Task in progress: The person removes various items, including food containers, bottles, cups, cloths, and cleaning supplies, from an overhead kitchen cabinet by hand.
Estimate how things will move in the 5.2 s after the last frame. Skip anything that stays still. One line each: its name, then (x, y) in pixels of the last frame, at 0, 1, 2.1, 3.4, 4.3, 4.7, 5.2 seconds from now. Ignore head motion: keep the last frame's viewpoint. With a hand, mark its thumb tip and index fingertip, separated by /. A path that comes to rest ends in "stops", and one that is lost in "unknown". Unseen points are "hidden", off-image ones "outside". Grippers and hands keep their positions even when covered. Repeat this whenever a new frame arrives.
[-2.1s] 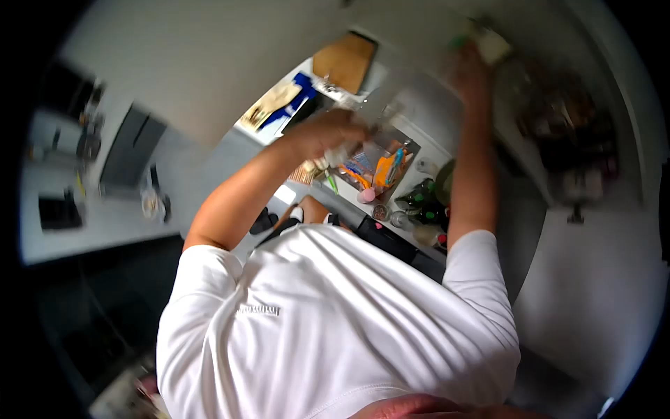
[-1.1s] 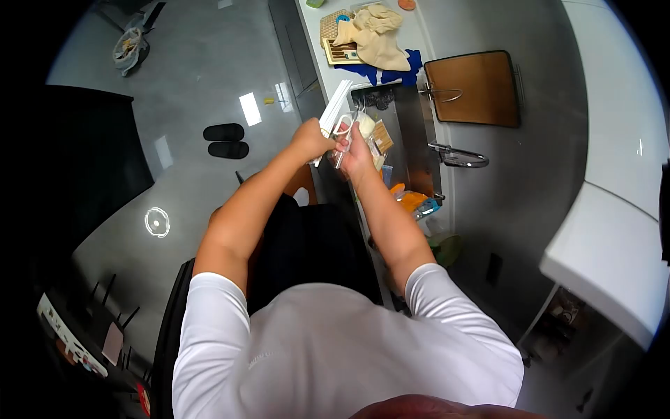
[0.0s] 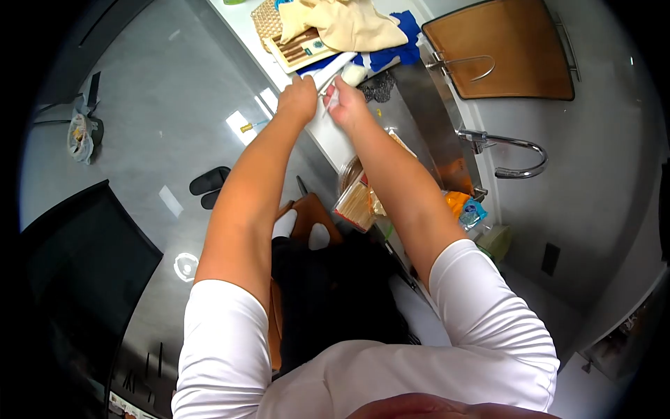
bundle of white wrapped straws: (322, 76) (323, 77) (318, 233) hidden hidden hidden hidden
white sponge bottle brush with clear handle: (351, 76) (347, 80) (392, 232) hidden hidden hidden hidden
glass mug with wooden lid: hidden hidden hidden (639, 302) (546, 335) (509, 316) (510, 258)
left hand: (311, 97)/(305, 86) (305, 111)/(307, 84) (466, 348)/(468, 315) (592, 377)/(608, 357) (576, 330)/(557, 311) (527, 332)/(528, 299) (512, 316)/(512, 291)
right hand: (336, 74)/(331, 78) (347, 85)/(349, 86) (433, 312)/(436, 292) (633, 322)/(630, 318) (533, 369)/(519, 367) (498, 339)/(480, 342) (507, 268)/(506, 266)

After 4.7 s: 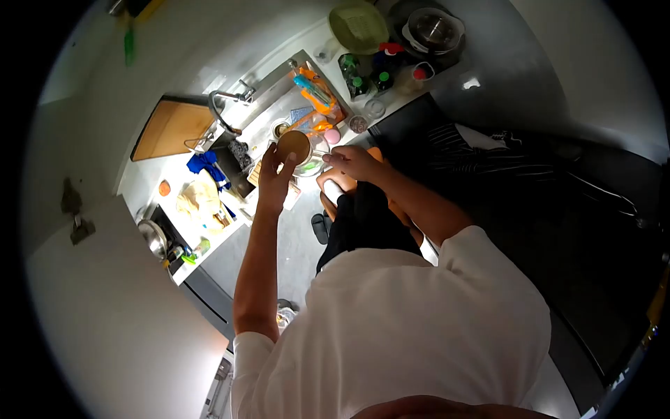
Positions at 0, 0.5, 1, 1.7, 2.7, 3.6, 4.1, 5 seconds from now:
glass mug with wooden lid: (298, 153) (350, 25) (359, 31) (367, 25) stops
brown cartoon water bottle with strap: hidden hidden hidden hidden hidden (268, 141) (322, 141) (405, 128)
left hand: (294, 155)/(277, 143) (302, 144)/(291, 134) (304, 122)/(294, 108) (316, 91)/(292, 45) (226, 149)/(184, 104) (318, 191)/(282, 145) (336, 174)/(310, 131) (344, 177)/(330, 149)
right hand: (324, 159)/(338, 166) (349, 40)/(351, 38) (348, 43)/(350, 46) (349, 41)/(349, 25) unknown

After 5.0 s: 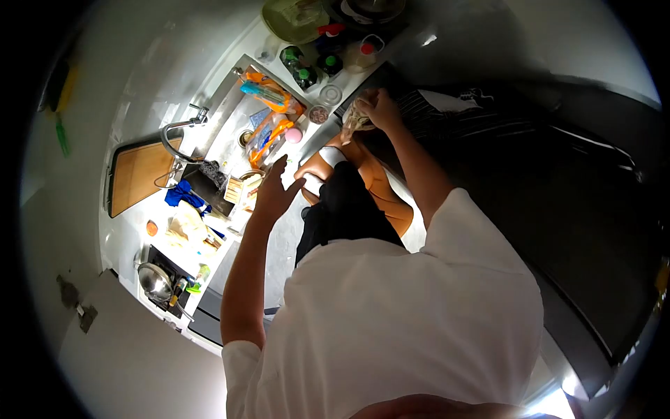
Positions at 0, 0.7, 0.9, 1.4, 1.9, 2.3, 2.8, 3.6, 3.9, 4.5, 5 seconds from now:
brown cartoon water bottle with strap: (361, 111) (347, 88) stops
clear plastic bag with white contents: hidden hidden hidden hidden hidden hidden hidden hidden hidden (330, 44) (308, 26)
right hand: (356, 103)/(372, 93) (342, 86)/(351, 72) (338, 88)/(348, 73) (349, 88)/(355, 71) (351, 90)/(351, 73) (344, 94)/(347, 78) (330, 108)/(333, 85) unknown

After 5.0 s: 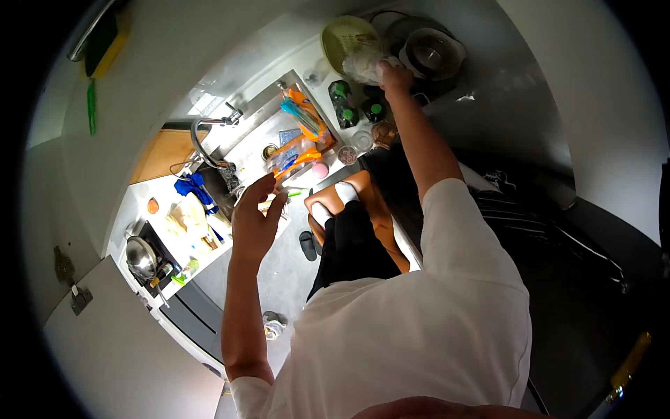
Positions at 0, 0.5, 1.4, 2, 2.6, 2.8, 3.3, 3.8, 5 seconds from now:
clear plastic bag with white contents: (365, 64) (354, 58) (350, 66) stops
dark mug: hidden hidden hidden outside (149, 120) (163, 163) (182, 216) (233, 228) (266, 215)
white mug: hidden hidden hidden hidden hidden hidden hidden outside (276, 163)
left hand: (284, 195)/(271, 176) (281, 197)/(271, 180) (289, 222)/(269, 187) (271, 238)/(253, 207) (216, 263)/(101, 150) (184, 234)/(121, 179) (213, 272)/(143, 216) (254, 258)/(205, 224) (275, 222)/(253, 213)
right hand: (379, 60)/(394, 65) (355, 54)/(369, 54) outside unknown

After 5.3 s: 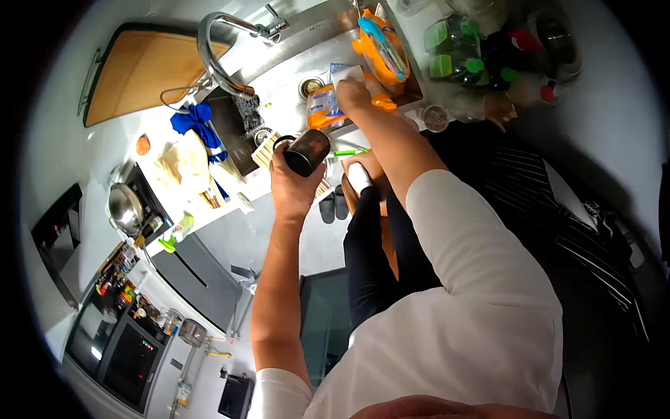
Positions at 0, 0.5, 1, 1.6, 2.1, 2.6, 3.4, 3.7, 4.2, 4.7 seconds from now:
dark mug: (308, 152) (320, 124) (336, 91) (364, 71) (373, 79) stops
white mug: (351, 76) (358, 65) (357, 62) stops
orange and clear plastic packet: (329, 107) (329, 107) (329, 107) (341, 105) (329, 100) (349, 103) stops
left hand: (321, 166)/(286, 143) (331, 139)/(302, 116) (349, 105)/(309, 76) (333, 124)/(311, 108) (341, 154)/(337, 149) (393, 293)/(375, 257) outside outside outside unknown
right hand: (344, 91)/(343, 89) (351, 83)/(353, 79) (330, 97)/(327, 95) (369, 79)/(375, 66) (360, 109)/(377, 99) unknown

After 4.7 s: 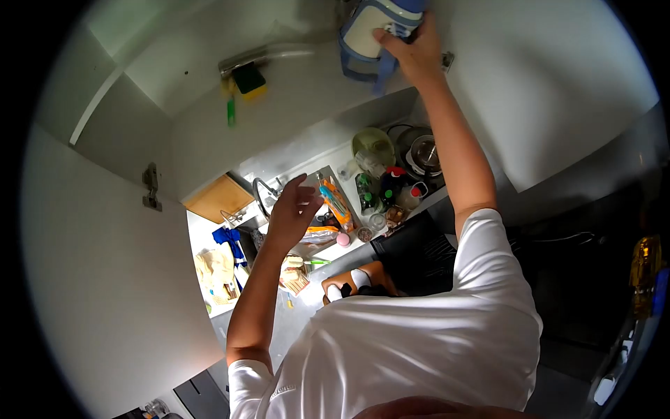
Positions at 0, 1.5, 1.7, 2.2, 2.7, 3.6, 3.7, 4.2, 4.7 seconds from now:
blue and white water bottle with strap: (379, 28) (349, 226) (368, 212) (435, 156) (428, 158) (432, 149) stops
yellow and green sponge: (249, 81) (249, 81) (249, 81) (249, 81) (249, 81) (249, 81) (249, 81) (240, 79) (281, 115)
left hand: (320, 200)/(306, 178) (349, 251)/(340, 217) (364, 235)/(354, 201) (340, 245)/(333, 232) (338, 251)/(332, 239) (322, 231)/(313, 217) (317, 234)/(307, 218) (281, 277)/(271, 265) (239, 119)/(224, 119)
right hand: (375, 30)/(401, 4) (350, 231)/(352, 205) (373, 206)/(374, 199) (450, 147)/(447, 150) (436, 154)/(438, 159) (365, 160)/(356, 148) (316, 125)/(316, 107) (239, 98)/(252, 75) (303, 110)/(285, 124)

